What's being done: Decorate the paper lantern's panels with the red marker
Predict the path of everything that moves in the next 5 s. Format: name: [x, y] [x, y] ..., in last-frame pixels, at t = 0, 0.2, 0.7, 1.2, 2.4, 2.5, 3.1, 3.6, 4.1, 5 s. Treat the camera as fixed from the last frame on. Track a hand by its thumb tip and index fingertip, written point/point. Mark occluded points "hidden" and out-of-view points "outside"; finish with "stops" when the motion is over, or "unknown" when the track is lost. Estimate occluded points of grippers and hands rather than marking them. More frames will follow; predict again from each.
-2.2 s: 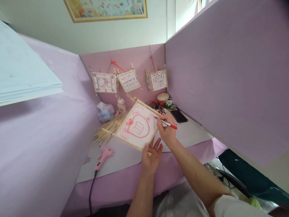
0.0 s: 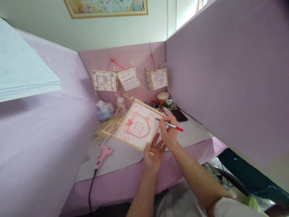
paper lantern with red drawing: [138, 125] [138, 125] [138, 125] [138, 125] [138, 125] [138, 125] [140, 124] [148, 122] [142, 121] [142, 122]
red marker: [169, 124] [169, 124] [169, 124] [168, 124] [167, 124] [168, 124] [181, 123] [184, 120] [170, 121] [166, 121]
left hand: [149, 142]/[154, 135] [149, 142]/[155, 137] [149, 142]/[155, 139] [150, 142]/[156, 138] [150, 142]/[155, 139] [150, 141]/[155, 139] [151, 141]/[159, 139] [155, 142]/[159, 137] [149, 138]/[153, 132] [150, 140]/[155, 135]
right hand: [162, 121]/[162, 122] [162, 121]/[162, 123] [161, 120]/[162, 122] [161, 120]/[161, 123] [161, 121]/[162, 125] [161, 121]/[162, 125] [174, 118]/[174, 115] [178, 116]/[178, 115] [161, 117]/[161, 117] [159, 118]/[159, 119]

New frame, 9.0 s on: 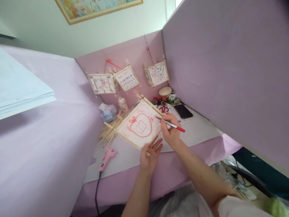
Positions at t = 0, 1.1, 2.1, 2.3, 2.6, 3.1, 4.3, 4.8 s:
paper lantern with red drawing: [140, 124] [144, 123] [146, 117] [146, 119] [146, 119] [146, 118] [147, 117] [146, 119]
red marker: [171, 124] [182, 119] [166, 123] [166, 124] [170, 124] [165, 126] stops
left hand: [148, 143]/[153, 136] [150, 142]/[155, 138] [145, 136]/[143, 137] [143, 138]/[137, 136] [141, 141]/[137, 136] [140, 141]/[139, 137] [140, 139]/[138, 136] [138, 138]/[136, 134]
right hand: [162, 121]/[161, 122] [178, 116]/[175, 114] [164, 122]/[162, 120] [162, 124]/[162, 122] [167, 122]/[166, 119] [163, 126]/[163, 123] stops

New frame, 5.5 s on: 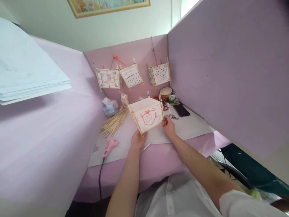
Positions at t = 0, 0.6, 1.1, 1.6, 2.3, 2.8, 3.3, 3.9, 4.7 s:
paper lantern with red drawing: [146, 115] [148, 113] [147, 113] [146, 108] [147, 111] [148, 120] [136, 119] [143, 128] [148, 131]
red marker: [164, 122] [168, 122] [169, 121] [170, 111] [165, 97] [152, 96] [175, 117] [180, 126] [185, 132]
left hand: [141, 128]/[141, 126] [137, 127]/[140, 124] [138, 127]/[142, 124] [145, 127]/[150, 126] [135, 127]/[125, 119] [151, 139]/[152, 131] [147, 135]/[143, 127] [162, 143]/[159, 134] [171, 146]/[167, 138]
right hand: [163, 121]/[162, 118] [165, 119]/[164, 116] [165, 118]/[164, 115] [167, 107]/[165, 104] [161, 98]/[156, 95] [153, 99]/[146, 99] [173, 113]/[165, 107] [171, 122]/[170, 119] [170, 126]/[173, 125]

